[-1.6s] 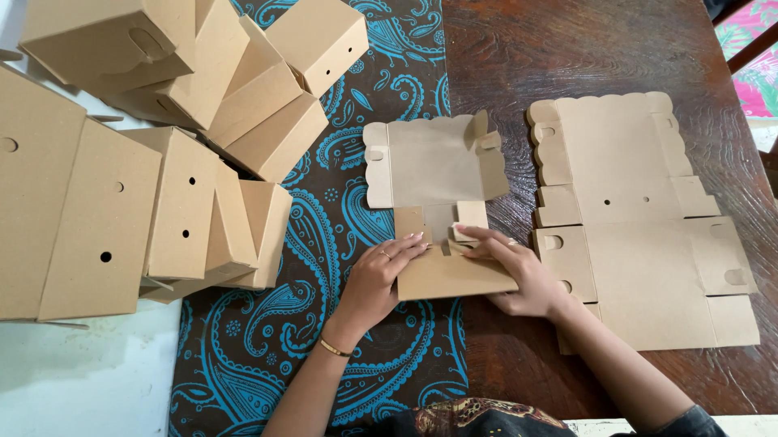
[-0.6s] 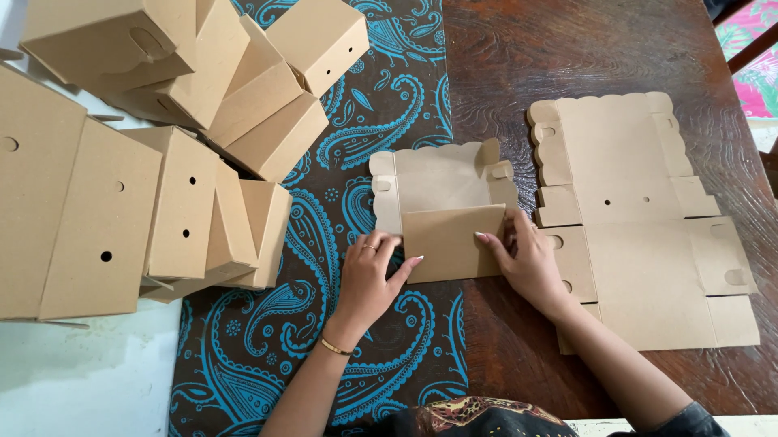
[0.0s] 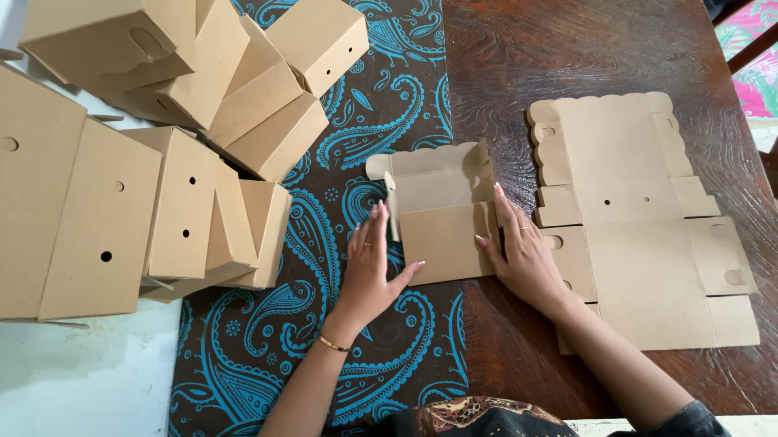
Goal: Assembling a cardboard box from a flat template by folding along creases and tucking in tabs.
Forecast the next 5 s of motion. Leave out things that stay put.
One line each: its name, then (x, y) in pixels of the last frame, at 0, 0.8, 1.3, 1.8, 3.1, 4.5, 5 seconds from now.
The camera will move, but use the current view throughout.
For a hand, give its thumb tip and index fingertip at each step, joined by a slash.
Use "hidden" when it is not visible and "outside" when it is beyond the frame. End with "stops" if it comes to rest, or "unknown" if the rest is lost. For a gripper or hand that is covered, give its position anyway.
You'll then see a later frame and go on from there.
brown cardboard box template with scalloped edge: (442, 216) (439, 194) (442, 204) (441, 204) (435, 200) (434, 199) (441, 209)
left hand: (421, 265)/(382, 205) (446, 249)/(404, 172) (442, 264)/(400, 174) (438, 262)/(409, 186) (442, 271)/(405, 183) (434, 247)/(369, 173) (437, 260)/(395, 175)
right hand: (477, 238)/(497, 190) (455, 242)/(468, 179) (469, 235)/(466, 194) (462, 232)/(465, 190) (449, 269)/(449, 188) (458, 242)/(451, 213) (464, 253)/(458, 229)

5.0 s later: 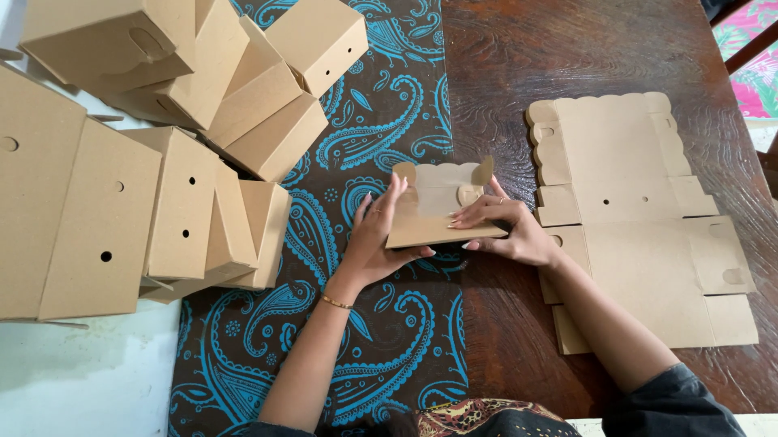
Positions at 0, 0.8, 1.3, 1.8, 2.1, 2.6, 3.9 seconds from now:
brown cardboard box template with scalloped edge: (441, 209) (453, 211) (453, 212) (453, 214) (450, 194) (441, 182) (438, 194)
left hand: (438, 260)/(395, 175) (415, 242)/(427, 203) (417, 242)/(427, 206) (421, 242)/(429, 212) (422, 227)/(411, 206) (415, 218)/(391, 203) (401, 234)/(408, 180)
right hand: (465, 253)/(458, 229) (480, 231)/(462, 195) (471, 232)/(466, 212) (484, 239)/(468, 208) (472, 217)/(467, 202) (469, 208)/(491, 203) (477, 240)/(456, 182)

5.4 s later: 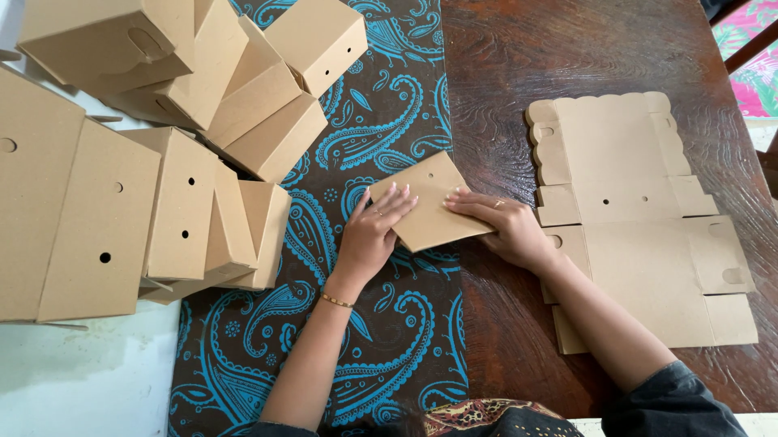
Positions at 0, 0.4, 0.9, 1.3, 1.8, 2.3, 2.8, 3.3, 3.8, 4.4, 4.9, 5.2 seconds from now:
brown cardboard box template with scalloped edge: (432, 202) (447, 230) (444, 257) (445, 261) (432, 253) (421, 255) (431, 253) (443, 253) (444, 261) (447, 259) stops
left hand: (399, 225)/(420, 202) (412, 226)/(400, 208) (417, 223)/(397, 204) (430, 233)/(397, 173) (407, 198)/(393, 160) (483, 161)/(481, 120) (448, 146)/(462, 121) (476, 157)/(466, 140) (484, 166)/(490, 143) (489, 172)/(498, 143) (480, 163)/(489, 135) (481, 165)/(490, 136)
right hand: (469, 224)/(448, 210) (491, 205)/(494, 210) (483, 192)/(486, 183) (465, 211)/(502, 157) (472, 195)/(494, 149) (455, 214)/(469, 149) (498, 202)/(486, 171) (511, 155)/(523, 151) (503, 149)/(506, 154) (507, 144)/(508, 152) (503, 148)/(503, 146) (502, 149)/(507, 116)

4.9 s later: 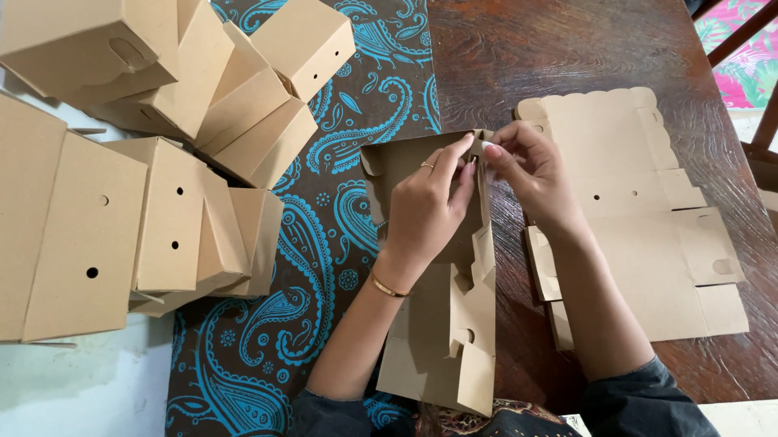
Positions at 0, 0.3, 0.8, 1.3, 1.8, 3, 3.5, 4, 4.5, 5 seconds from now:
brown cardboard box template with scalloped edge: (438, 257) (438, 257) (438, 252) (462, 225) (499, 216) (497, 231) (493, 237) (487, 240) (481, 240) (480, 241)
left hand: (467, 165)/(474, 137) (467, 166)/(475, 137) (478, 182)/(483, 155) (430, 140)/(424, 111) (435, 146)/(419, 104) (464, 154)/(455, 153) (466, 155)/(451, 158) (471, 163)/(460, 168) (471, 164)/(460, 172) (465, 167)/(453, 175)
right hand: (489, 148)/(489, 146) (487, 150)/(492, 116) (474, 164)/(474, 125) (526, 131)/(515, 111) (583, 114)/(557, 105) (494, 151)/(493, 139) (484, 161)/(485, 147) (487, 164)/(484, 153) (486, 166)/(488, 155) (478, 172)/(481, 159)

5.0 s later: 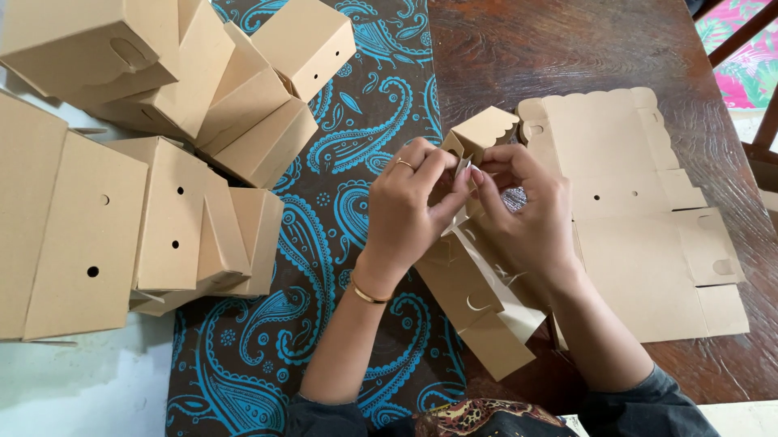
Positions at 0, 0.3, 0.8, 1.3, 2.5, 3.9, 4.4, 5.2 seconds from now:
brown cardboard box template with scalloped edge: (479, 240) (476, 241) (482, 237) (487, 237) (499, 225) (499, 170) (447, 165) (443, 184)
left hand: (464, 166)/(452, 175) (459, 162)/(449, 170) (462, 155)/(455, 159) (473, 159)/(466, 158) (486, 173)/(463, 118) (431, 156)/(421, 128) (391, 155)/(415, 141) (473, 197)/(493, 143)
right hand: (477, 172)/(481, 159) (475, 176)/(473, 153) (484, 171)/(481, 147) (493, 176)/(488, 149) (472, 201)/(472, 153) (519, 215)/(531, 134) (501, 231)/(492, 165) (529, 164)/(538, 182)

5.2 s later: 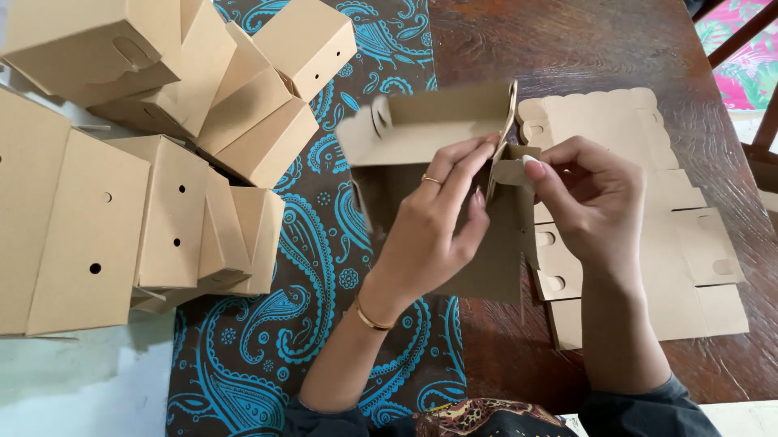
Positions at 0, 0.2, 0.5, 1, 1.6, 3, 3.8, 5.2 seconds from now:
brown cardboard box template with scalloped edge: (444, 182) (452, 184) (447, 176) (446, 174) (440, 168) (433, 164) (445, 158) (479, 145)
left hand: (474, 195)/(494, 141) (498, 209)/(491, 140) (478, 197)/(486, 142) (476, 196)/(485, 142) (467, 188)/(484, 145) (458, 188)/(482, 143) (503, 217)/(518, 152) (500, 197)/(463, 131)
right hand: (530, 162)/(538, 181) (522, 164)/(527, 175) (520, 167)/(525, 180) (511, 173)/(517, 186) (497, 174)/(512, 198) (488, 186)/(498, 133) (509, 172)/(515, 136) (484, 200)/(494, 170)

